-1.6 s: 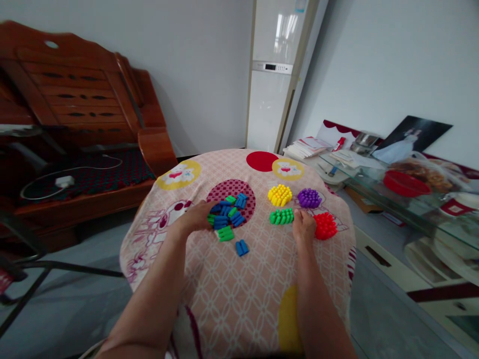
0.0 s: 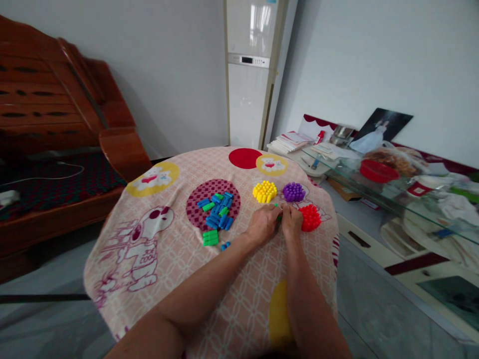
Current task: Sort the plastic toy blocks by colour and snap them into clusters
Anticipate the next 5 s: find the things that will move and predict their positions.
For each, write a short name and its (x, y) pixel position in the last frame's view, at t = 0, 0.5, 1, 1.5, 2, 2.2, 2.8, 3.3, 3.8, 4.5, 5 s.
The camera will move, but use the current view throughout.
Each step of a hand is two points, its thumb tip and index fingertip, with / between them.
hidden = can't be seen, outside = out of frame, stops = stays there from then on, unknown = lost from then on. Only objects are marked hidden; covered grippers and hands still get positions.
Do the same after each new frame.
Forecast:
green toy block: (210, 238) (210, 238) (211, 244) (250, 215) (263, 204) (262, 208) hidden hidden hidden hidden hidden
green toy block: (223, 211) (223, 211) (223, 211) (223, 211) (223, 211) (223, 211) (223, 211) (231, 206) (264, 220) hidden hidden
left hand: (277, 218)/(280, 217) (240, 199)/(241, 197) (216, 238)/(217, 223) (245, 213)/(251, 211) (261, 203)/(267, 198) (264, 205)/(268, 204) (215, 197)/(216, 198) (230, 205)/(236, 203) (261, 219)/(266, 218) (220, 188)/(220, 185) (221, 196)/(225, 191)

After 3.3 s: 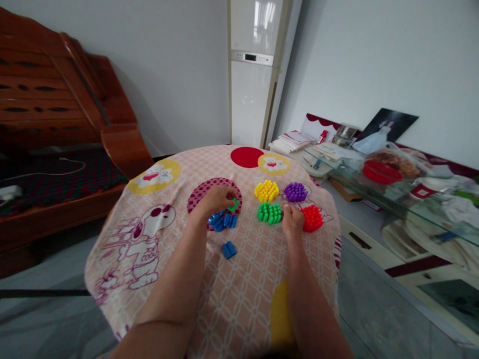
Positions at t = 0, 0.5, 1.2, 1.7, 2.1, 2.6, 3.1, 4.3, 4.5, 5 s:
green toy block: (234, 205) (267, 220) hidden hidden hidden hidden hidden hidden hidden hidden
green toy block: (221, 196) (221, 196) (221, 196) (226, 197) (275, 210) (278, 207) hidden hidden hidden hidden
green toy block: (209, 206) (209, 206) (209, 206) (209, 206) (209, 206) (209, 206) hidden (254, 213) (255, 213) (258, 212)
left hand: (232, 204)/(238, 202) (263, 219)/(267, 218) (221, 187)/(222, 183) (223, 195)/(227, 189) (267, 211)/(275, 208) (278, 222)/(284, 221) (219, 202)/(221, 195) (248, 213)/(254, 212) (248, 214)/(256, 211) (255, 219)/(260, 211)

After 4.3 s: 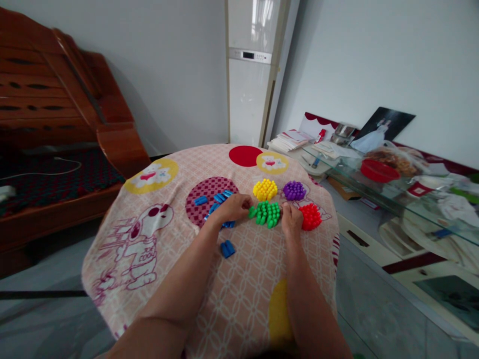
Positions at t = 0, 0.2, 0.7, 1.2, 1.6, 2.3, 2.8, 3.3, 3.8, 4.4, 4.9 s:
blue toy block: hidden hidden hidden hidden hidden (225, 204) (238, 205) (282, 235) (287, 235) stops
blue toy block: (231, 222) (231, 222) (231, 222) (231, 222) (231, 222) (231, 222) (231, 222) (231, 222) (240, 224) (248, 226) (281, 242)
left hand: (247, 212)/(253, 211) (247, 213)/(255, 210) (253, 218)/(259, 210) (211, 198)/(211, 196) (228, 201)/(229, 191) (228, 211)/(230, 208) (240, 208)/(240, 203) (278, 236)/(277, 237) (250, 214)/(251, 215) (244, 224)/(246, 222) (274, 239)/(282, 236)
right hand: (287, 204)/(279, 208) (286, 204)/(279, 208) (286, 203)/(279, 208) (286, 204)/(279, 209) (291, 203)/(284, 208) (281, 236)/(275, 246) (281, 235)/(274, 244) (281, 242)/(281, 230) (289, 243)/(289, 233) stops

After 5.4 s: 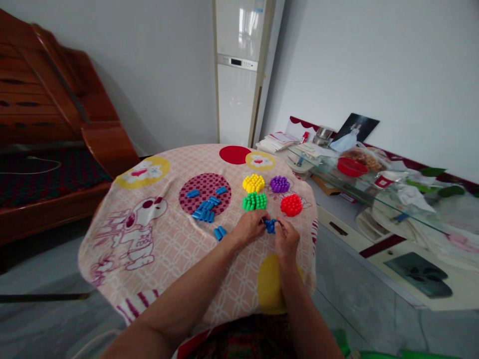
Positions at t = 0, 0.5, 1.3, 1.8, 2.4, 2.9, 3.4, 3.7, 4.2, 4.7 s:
blue toy block: (192, 193) (192, 193) (196, 196) (248, 213) (262, 230) (263, 227) (262, 228) (262, 228) hidden hidden
blue toy block: hidden hidden hidden (197, 214) (197, 214) (197, 214) (204, 204) (213, 195) (273, 231) (270, 229)
left hand: (263, 225)/(270, 223) (254, 216)/(263, 212) (199, 200)/(199, 193) (243, 212)/(251, 208) (258, 229)/(266, 221) (260, 224)/(265, 216) (210, 208)/(204, 203) (218, 197)/(220, 191) (270, 234)/(277, 229) (270, 231)/(276, 225)

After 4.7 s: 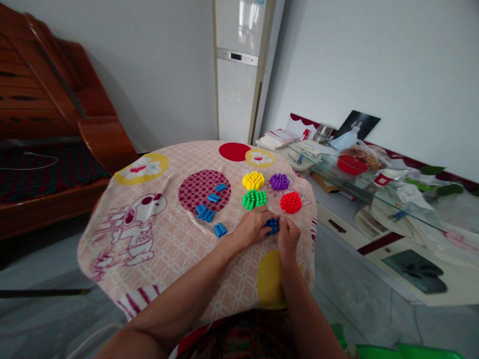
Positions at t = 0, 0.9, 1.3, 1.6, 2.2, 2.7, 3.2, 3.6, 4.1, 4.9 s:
blue toy block: (208, 215) (210, 217) (250, 224) (259, 226) (258, 227) (258, 227) (258, 227) (258, 227) hidden hidden
blue toy block: (213, 198) (213, 198) (213, 198) (213, 198) (218, 199) (222, 199) (224, 198) (254, 215) (258, 220) hidden
blue toy block: (201, 209) (201, 209) (201, 209) (201, 209) (201, 209) (201, 209) (201, 209) (201, 209) (201, 209) (223, 199)
left hand: (270, 228)/(276, 221) (207, 216)/(212, 213) (245, 221)/(250, 218) (255, 226)/(260, 225) (231, 201)/(233, 197) (221, 201)/(222, 194) (226, 199)/(224, 197) (253, 210)/(254, 212) (261, 213)/(259, 218) (226, 203)/(229, 199)

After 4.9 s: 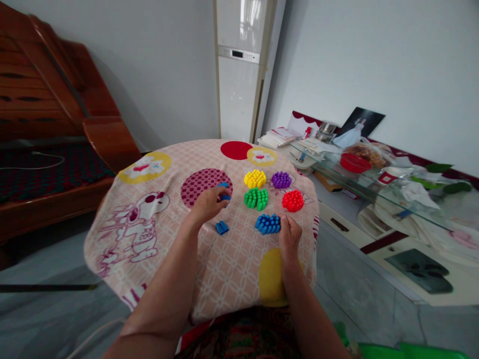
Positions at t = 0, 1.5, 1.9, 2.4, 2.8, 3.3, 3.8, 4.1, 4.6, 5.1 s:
blue toy block: (225, 196) (278, 219) hidden hidden hidden hidden hidden hidden hidden hidden
blue toy block: (222, 227) (222, 227) (220, 230) (219, 232) (222, 232) (262, 229) (264, 233) stops
blue toy block: (223, 184) (223, 184) (223, 184) (223, 184) (223, 184) (223, 184) (223, 184) (224, 185) (225, 187) (257, 214)
left hand: (227, 201)/(230, 197) (276, 232)/(279, 235) (243, 222)/(245, 216) (216, 230)/(223, 224) (218, 234)/(223, 225) (260, 231)/(266, 235) (265, 226)/(266, 223) (230, 192)/(233, 180) (221, 188)/(226, 183) (253, 214)/(257, 217)

